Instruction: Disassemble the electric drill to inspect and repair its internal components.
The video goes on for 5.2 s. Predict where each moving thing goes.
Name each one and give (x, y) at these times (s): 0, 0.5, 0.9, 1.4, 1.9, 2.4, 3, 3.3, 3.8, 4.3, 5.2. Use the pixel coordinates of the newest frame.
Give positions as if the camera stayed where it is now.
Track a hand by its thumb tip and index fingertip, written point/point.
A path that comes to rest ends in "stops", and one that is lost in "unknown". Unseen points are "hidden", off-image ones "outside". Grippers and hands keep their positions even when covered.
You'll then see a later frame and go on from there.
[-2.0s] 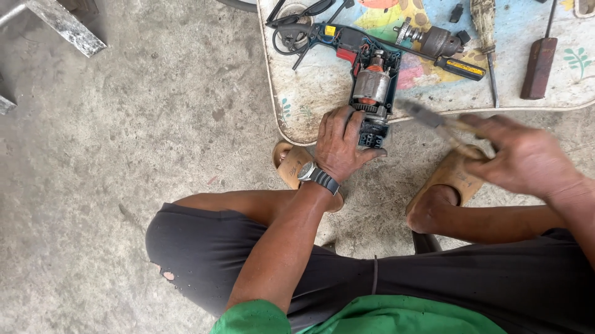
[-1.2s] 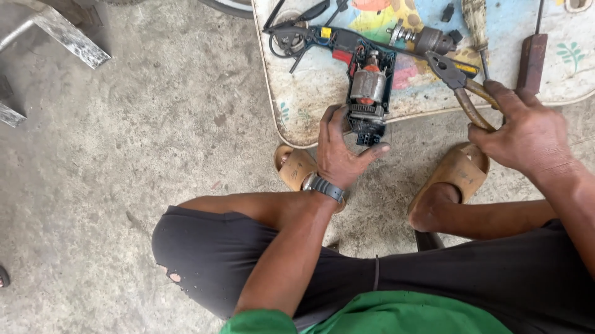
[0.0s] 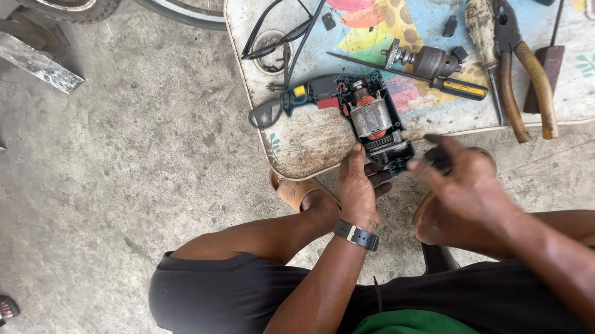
opened electric drill body with exposed motor: (364, 110) (376, 107) (384, 126) (418, 160) (422, 201) (402, 198) (421, 234) (429, 247) (404, 190) (401, 153) (390, 142)
left hand: (356, 147)/(368, 148) (363, 133)/(378, 144) (369, 123)/(393, 119) (421, 181)/(408, 140) (393, 216)/(412, 167) (452, 215)/(400, 185) (431, 286)/(448, 169) (429, 252)/(467, 180) (417, 221)/(442, 144) (428, 165)/(425, 138) (423, 178)/(419, 119)
right hand: (409, 166)/(424, 136) (429, 141)/(431, 133) (442, 161)/(445, 149) (455, 218)/(522, 177) (465, 265)/(525, 223) (453, 261)/(525, 220) (466, 290)/(537, 260) (475, 299)/(554, 273) (503, 266)/(529, 174) (540, 138)/(536, 123) (561, 136)/(590, 111)

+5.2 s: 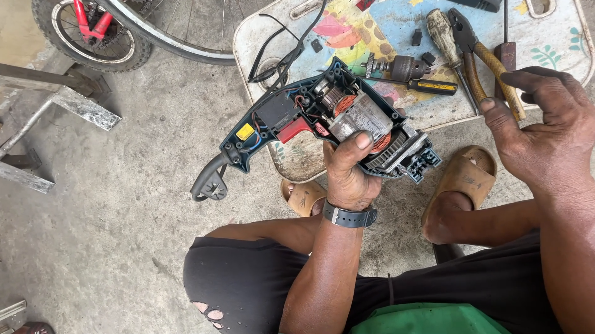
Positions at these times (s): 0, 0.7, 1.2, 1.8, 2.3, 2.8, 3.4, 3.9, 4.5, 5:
opened electric drill body with exposed motor: (340, 115) (334, 110) (341, 114) (348, 119) (336, 104) (322, 97) (318, 98) (316, 100) (327, 101) (328, 100)
yellow-handled pliers: (479, 58) (479, 58) (478, 59) (525, 47) (467, 173) (446, 192) (416, 173) stops
left hand: (367, 138)/(364, 96) (345, 130)/(357, 93) (379, 150)/(379, 108) (383, 157)/(375, 121) (367, 124)/(361, 91) (350, 116)/(348, 110) (343, 115)/(334, 97) (342, 115)/(338, 108) (358, 116)/(352, 107) (356, 112)/(348, 105)
right hand: (488, 100)/(505, 77) (515, 66)/(540, 41) (498, 118)/(496, 74) (561, 89)/(556, 77) (481, 207)/(464, 181) (471, 224)/(460, 184) (456, 208)/(444, 180) (448, 201)/(438, 179) (452, 208)/(435, 194) (447, 200)/(439, 175)

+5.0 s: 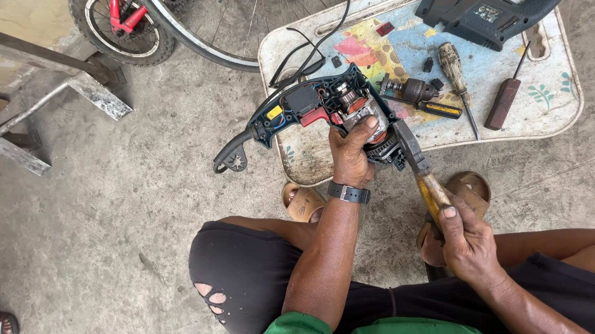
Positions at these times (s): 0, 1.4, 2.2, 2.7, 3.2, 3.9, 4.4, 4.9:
opened electric drill body with exposed motor: (348, 109) (401, 146) (435, 139) (420, 136) (395, 126) (379, 124) (346, 123) (365, 124)
yellow-handled pliers: (425, 181) (479, 96) (467, 82) stops
left hand: (372, 122)/(365, 116) (434, 183)/(434, 151) (459, 185)/(450, 176) (451, 174)/(453, 144) (411, 131)/(413, 121) (397, 122)/(378, 116) (365, 121)/(355, 113) (374, 123)/(373, 107)
right hand: (449, 213)/(442, 191) (483, 122)/(496, 104) (445, 162)/(474, 84) (461, 153)/(467, 89) (418, 150)/(421, 124) (397, 140)/(399, 119) (431, 133)/(412, 120) (417, 129)/(399, 119)

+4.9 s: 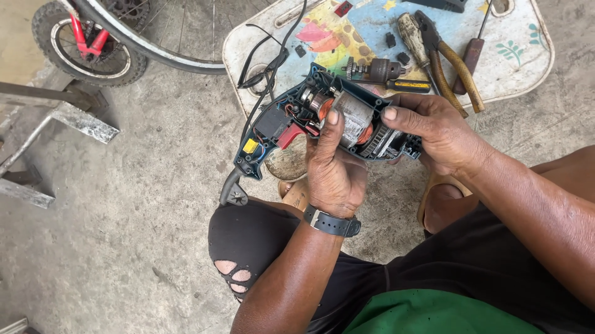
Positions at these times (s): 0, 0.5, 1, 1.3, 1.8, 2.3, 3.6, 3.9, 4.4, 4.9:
opened electric drill body with exposed motor: (330, 116) (348, 114) (371, 147) (378, 147) (387, 147) (379, 124) (387, 118) (388, 110) (378, 122) (385, 127)
left hand: (336, 114)/(336, 97) (353, 145)/(364, 147) (394, 188)/(378, 103) (394, 170)/(386, 119) (398, 123)/(398, 110) (376, 106)/(361, 96) (396, 101)/(357, 82) (372, 87)/(355, 78) (337, 80)/(354, 82) (346, 110)/(357, 97)
right hand: (383, 113)/(367, 104) (404, 113)/(399, 113) (404, 127)/(387, 116) (400, 95)/(391, 101) (400, 61)/(399, 73) (380, 168)/(400, 148) (408, 142)/(408, 147) (417, 134)/(404, 144) (414, 162)/(406, 144) (397, 167)/(406, 136)

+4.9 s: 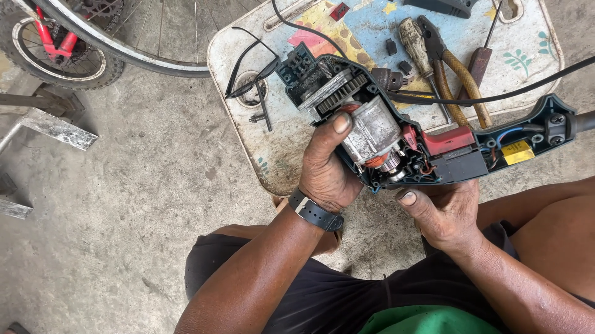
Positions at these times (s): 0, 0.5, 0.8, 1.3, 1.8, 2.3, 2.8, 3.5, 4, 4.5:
opened electric drill body with exposed motor: (390, 139) (389, 143) (397, 147) (386, 145) (381, 151) (390, 173) (407, 150) (419, 124) (426, 129) (430, 133)
left hand: (348, 121)/(359, 105) (339, 110)/(360, 92) (359, 128)/(366, 104) (402, 159)/(398, 132) (400, 163)/(397, 122) (403, 137)/(409, 112) (346, 88)/(363, 79) (382, 138)/(384, 113) (383, 133)/(388, 120) (391, 158)/(388, 109)
right hand: (404, 182)/(413, 148) (399, 164)/(416, 140) (408, 172)/(420, 145) (406, 183)/(398, 153) (414, 269)/(377, 257) (426, 156)/(400, 122) (444, 107)/(414, 119) (475, 89)/(443, 84) (473, 108)/(461, 74) (470, 133)/(451, 105)

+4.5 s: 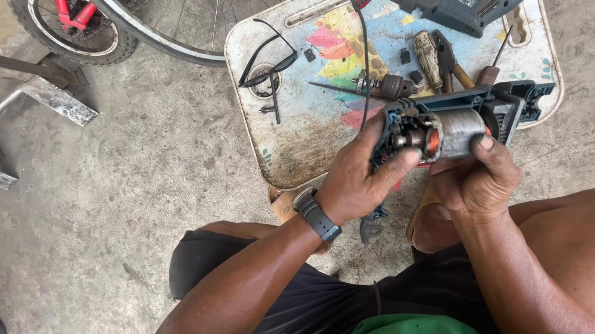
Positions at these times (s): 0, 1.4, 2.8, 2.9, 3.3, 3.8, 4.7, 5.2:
opened electric drill body with exposed motor: (442, 137) (428, 142) (427, 131) (422, 130) (408, 139) (406, 145) (364, 164) (310, 138)
yellow-handled pliers: (450, 67) (450, 67) (450, 67) (450, 67) (450, 67) (450, 67) (450, 67) (440, 86)
left hand: (408, 152)/(404, 111) (383, 164)/(373, 118) (385, 162)/(396, 116) (381, 151)/(392, 116) (376, 131)/(371, 114) (382, 132)/(367, 109) (372, 171)/(373, 128) (331, 163)/(309, 118)
right hand: (477, 141)/(462, 115) (462, 159)/(480, 115) (469, 133)/(455, 117) (459, 135)/(453, 113) (437, 140)/(458, 118) (444, 146)/(465, 120) (400, 125)/(418, 72) (433, 147)/(464, 80)

